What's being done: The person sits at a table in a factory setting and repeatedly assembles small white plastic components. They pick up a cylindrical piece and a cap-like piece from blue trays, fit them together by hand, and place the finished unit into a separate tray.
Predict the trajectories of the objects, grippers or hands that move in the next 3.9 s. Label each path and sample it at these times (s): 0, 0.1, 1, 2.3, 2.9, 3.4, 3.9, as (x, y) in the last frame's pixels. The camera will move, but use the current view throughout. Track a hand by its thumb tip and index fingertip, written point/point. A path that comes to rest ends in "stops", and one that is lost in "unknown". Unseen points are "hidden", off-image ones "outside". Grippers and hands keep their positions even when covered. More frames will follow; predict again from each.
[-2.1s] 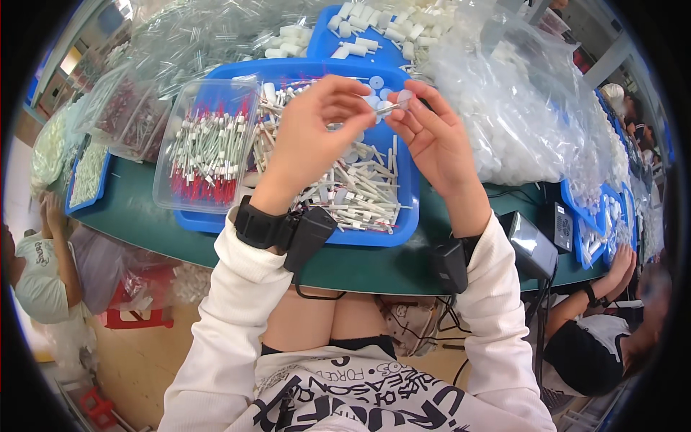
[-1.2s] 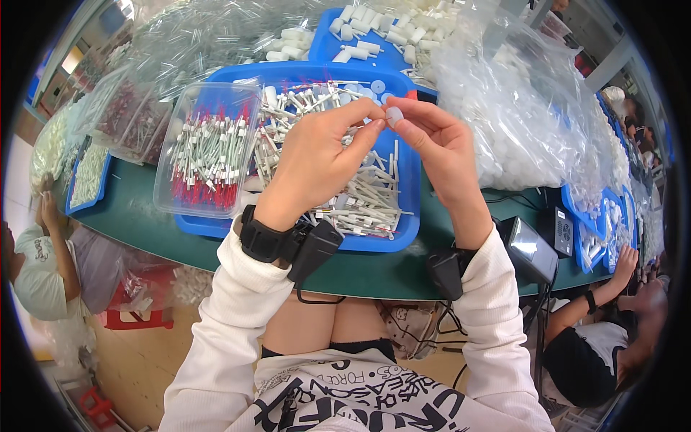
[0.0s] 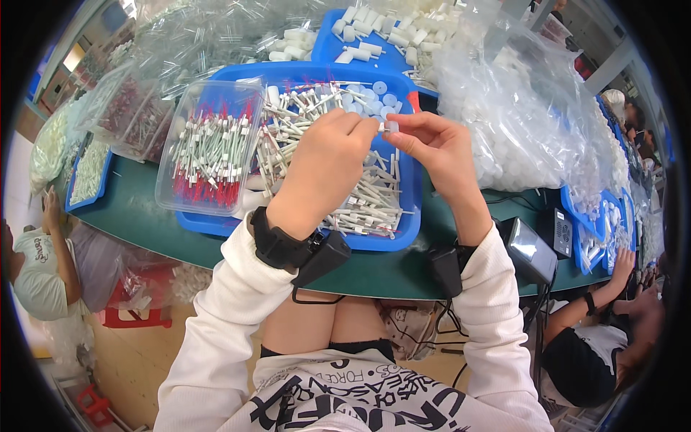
left hand: (356, 138)/(376, 126) (356, 140)/(379, 126) (354, 145)/(357, 137) (334, 106)/(325, 101) (320, 125)/(313, 120) (316, 130)/(309, 123) (329, 118)/(338, 109)
right hand: (391, 138)/(389, 121) (393, 138)/(390, 125) (646, 170)/(645, 166) (371, 150)/(368, 128) (393, 119)/(397, 98) (392, 122)/(389, 107) (395, 122)/(394, 105)

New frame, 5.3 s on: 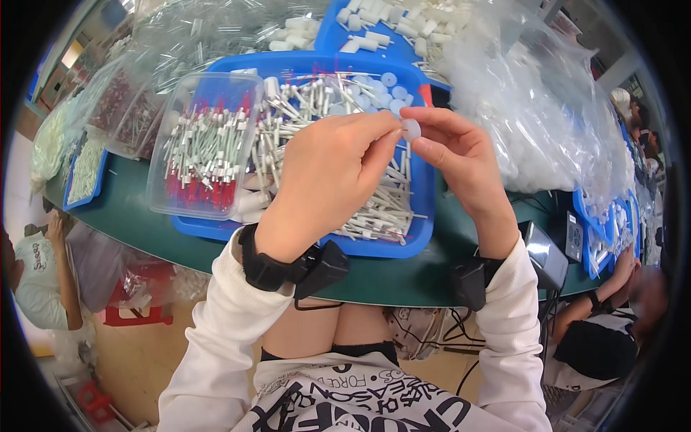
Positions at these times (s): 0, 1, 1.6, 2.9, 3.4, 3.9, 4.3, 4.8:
translucent round plastic cap: (410, 129) (472, 136) (458, 142) hidden hidden hidden hidden hidden
thin white stick with red tip: hidden hidden hidden hidden hidden hidden (384, 78) (418, 116)
left hand: (389, 136)/(390, 128) (438, 140)/(445, 101) (435, 143)/(438, 143) (318, 118)/(329, 94) (333, 96)/(349, 85) (345, 100)/(343, 89) (390, 98)/(373, 42) (404, 125)/(411, 125)
right hand: (415, 142)/(403, 112) (473, 148)/(468, 125) (458, 156)/(454, 128) unknown

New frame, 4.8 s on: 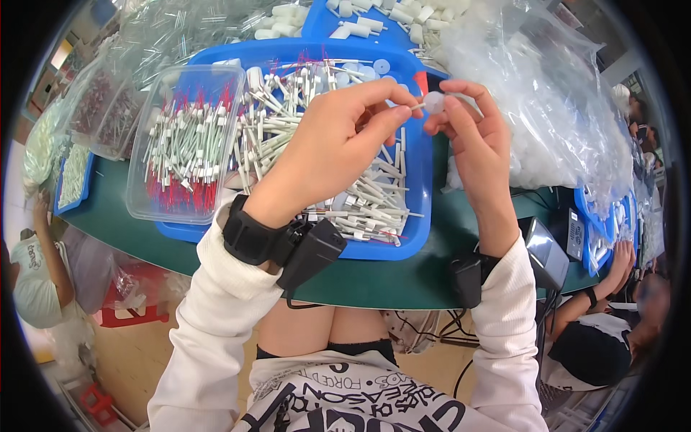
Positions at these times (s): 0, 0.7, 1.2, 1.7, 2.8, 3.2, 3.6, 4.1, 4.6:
translucent round plastic cap: (434, 103) (435, 110) (405, 147) (454, 110) (419, 121) (421, 122) (413, 130) (410, 131) (659, 164)
thin white stick with red tip: (416, 107) hidden hidden hidden hidden (398, 123) (397, 129) (402, 131) (655, 140)
left hand: (399, 118)/(408, 117) (388, 94)/(380, 93) (380, 85)/(392, 60) (396, 109)/(398, 114) (391, 136)/(406, 110) (377, 127)/(395, 106) (374, 130)/(392, 121) (372, 135)/(396, 126) (311, 108)/(314, 93)
right hand: (448, 102)/(434, 86) (443, 114)/(422, 100) (406, 165)/(400, 138) (453, 119)/(439, 97) (421, 137)/(419, 109) (423, 136)/(422, 106) (420, 141)/(415, 114) (415, 140)/(407, 116) (661, 173)/(659, 159)

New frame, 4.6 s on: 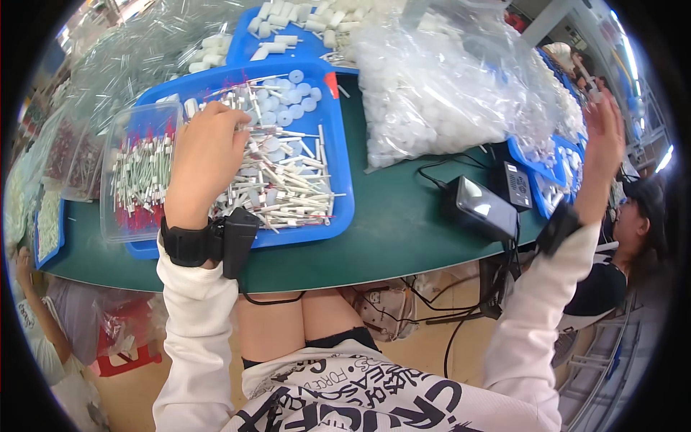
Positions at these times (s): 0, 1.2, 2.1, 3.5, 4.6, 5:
translucent round plastic cap: hidden hidden (319, 106) (314, 120) stops
thin white stick with red tip: hidden (260, 85) (273, 124) hidden (301, 129) (307, 125)
left hand: (238, 127)/(239, 114) (256, 99)/(254, 93) (291, 119)/(297, 116) (290, 133)/(291, 131) (282, 134)/(296, 124) (285, 133)/(299, 121)
right hand: (598, 104)/(595, 92) (294, 123)/(295, 113) (323, 114)/(319, 91) (319, 133)/(314, 109) (319, 135)/(316, 118) (318, 130)/(314, 115)

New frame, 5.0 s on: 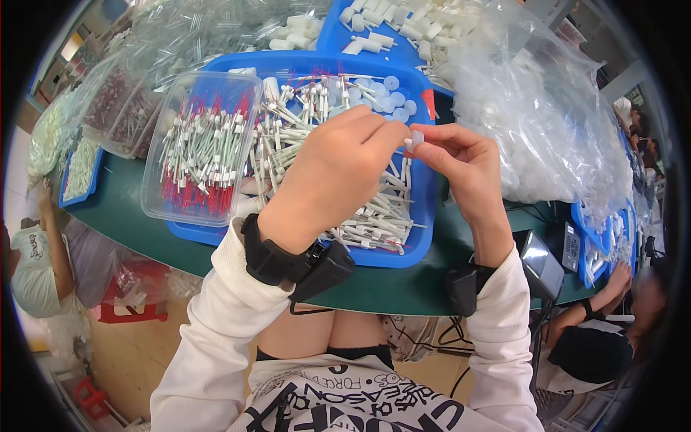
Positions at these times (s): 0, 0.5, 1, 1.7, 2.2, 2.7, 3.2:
translucent round plastic cap: hidden hidden hidden hidden (422, 121) (425, 130) (417, 135)
thin white stick with red tip: hidden hidden hidden (359, 84) (367, 107) (376, 134) hidden
left hand: (383, 144)/(403, 136) (333, 132)/(346, 122) (340, 114)/(339, 106) (364, 101)/(361, 90) (393, 134)/(390, 155) (393, 134)/(397, 131) (388, 143)/(392, 133)
right hand: (417, 149)/(413, 131) (648, 175)/(646, 165) (631, 168)/(633, 174) (393, 128)/(400, 118) (428, 134)/(417, 105) (433, 140)/(421, 112) (425, 151)/(417, 117)

